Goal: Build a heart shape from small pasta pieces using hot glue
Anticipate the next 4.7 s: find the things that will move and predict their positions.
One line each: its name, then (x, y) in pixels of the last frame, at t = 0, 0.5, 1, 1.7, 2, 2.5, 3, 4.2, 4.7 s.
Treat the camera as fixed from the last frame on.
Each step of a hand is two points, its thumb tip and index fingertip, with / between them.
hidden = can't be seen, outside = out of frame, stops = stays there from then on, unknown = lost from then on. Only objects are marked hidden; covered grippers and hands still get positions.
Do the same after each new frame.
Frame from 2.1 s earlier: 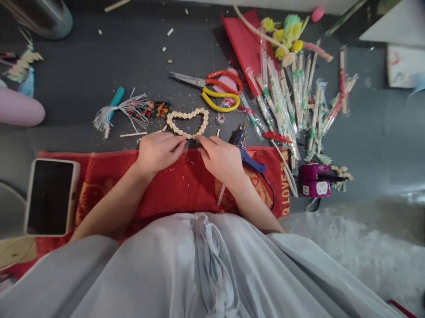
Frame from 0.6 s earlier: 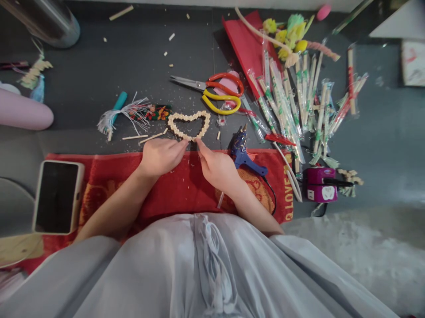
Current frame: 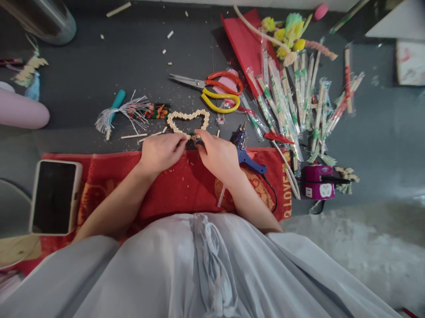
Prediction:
left hand: (183, 141)/(184, 140) (185, 140)/(188, 135) (186, 140)/(187, 136) (186, 139)/(188, 135) (185, 143)/(187, 140) (184, 141)/(184, 133) (174, 140)/(177, 131) (173, 140)/(178, 132) (168, 133)/(175, 115)
right hand: (201, 145)/(196, 133) (201, 139)/(196, 136) (203, 137)/(196, 135) (202, 137)/(199, 136) (201, 144)/(196, 136) (198, 152)/(189, 137) (194, 154)/(185, 140) (194, 155)/(185, 140) (198, 145)/(187, 124)

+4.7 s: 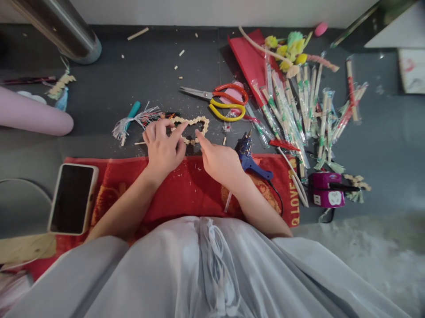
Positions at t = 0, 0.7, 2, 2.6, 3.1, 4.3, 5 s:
blue hot glue gun: (246, 156) (246, 156) hidden (227, 151) (224, 156) (217, 164) (218, 165)
left hand: (178, 139)/(184, 123) (173, 143)/(182, 143) (171, 139)/(177, 138) (184, 144)/(186, 134) (186, 144)/(187, 140) (187, 143)/(186, 143) (186, 141)/(187, 144)
right hand: (205, 151)/(195, 131) (231, 152)/(227, 144) unknown

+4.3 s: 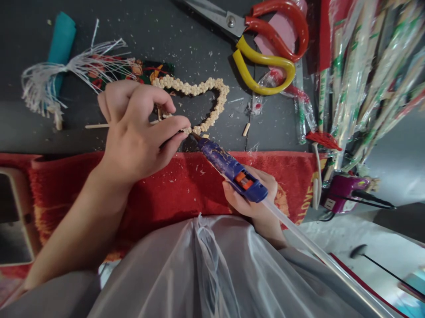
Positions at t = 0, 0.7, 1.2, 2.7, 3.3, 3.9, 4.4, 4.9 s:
blue hot glue gun: (232, 171) (233, 171) (233, 172) (256, 167) (240, 180) stops
left hand: (183, 129)/(181, 128) (182, 126)/(182, 128) (182, 128)/(183, 128) (177, 126)/(183, 120) stops
right hand: (228, 179)/(234, 190) (226, 180)/(233, 188) (225, 179)/(234, 190) (254, 181)/(268, 162) (206, 123)/(202, 125) (206, 122)/(199, 127) (204, 123)/(199, 131) (203, 125)/(197, 126)

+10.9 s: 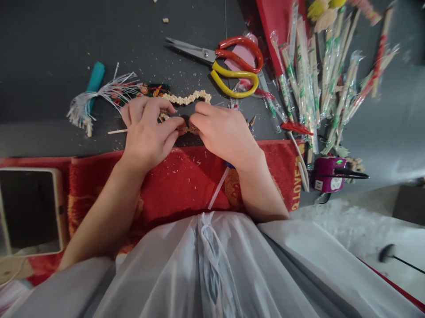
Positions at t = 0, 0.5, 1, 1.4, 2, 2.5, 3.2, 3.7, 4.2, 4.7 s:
left hand: (177, 131)/(186, 126) (178, 131)/(184, 125) (177, 131)/(184, 126) (178, 130)/(183, 125) (178, 132)/(183, 126) (179, 130)/(181, 127) (178, 131)/(178, 124) (176, 130)/(181, 128) (173, 129)/(179, 121) (166, 146)/(180, 138)
right hand: (202, 123)/(194, 130) (201, 121)/(195, 130) (201, 123)/(195, 131) (201, 124)/(195, 131) (202, 123)/(195, 131) (202, 122)/(195, 130) (202, 125)/(196, 126) (200, 123)/(194, 130) (206, 131)/(195, 125) (216, 149)/(193, 136)

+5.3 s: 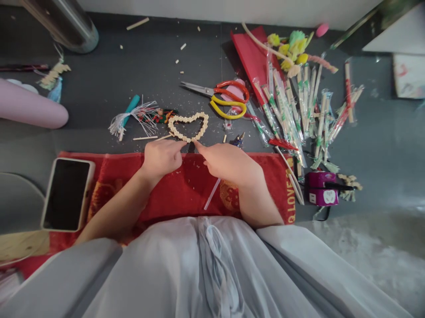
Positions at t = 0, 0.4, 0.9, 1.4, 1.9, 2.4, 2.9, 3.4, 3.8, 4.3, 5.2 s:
left hand: (174, 150)/(185, 145) (174, 150)/(186, 144) (174, 148)/(181, 147) (182, 143)/(186, 135) (184, 142)/(188, 138) stops
right hand: (212, 158)/(194, 142) (212, 158)/(194, 142) (206, 152)/(198, 144) (203, 137)/(195, 138) (202, 136)/(196, 140) (202, 137)/(197, 140) (202, 137)/(196, 141) (204, 136)/(196, 141) (202, 140)/(196, 140) (202, 136)/(195, 140) (202, 136)/(196, 141)

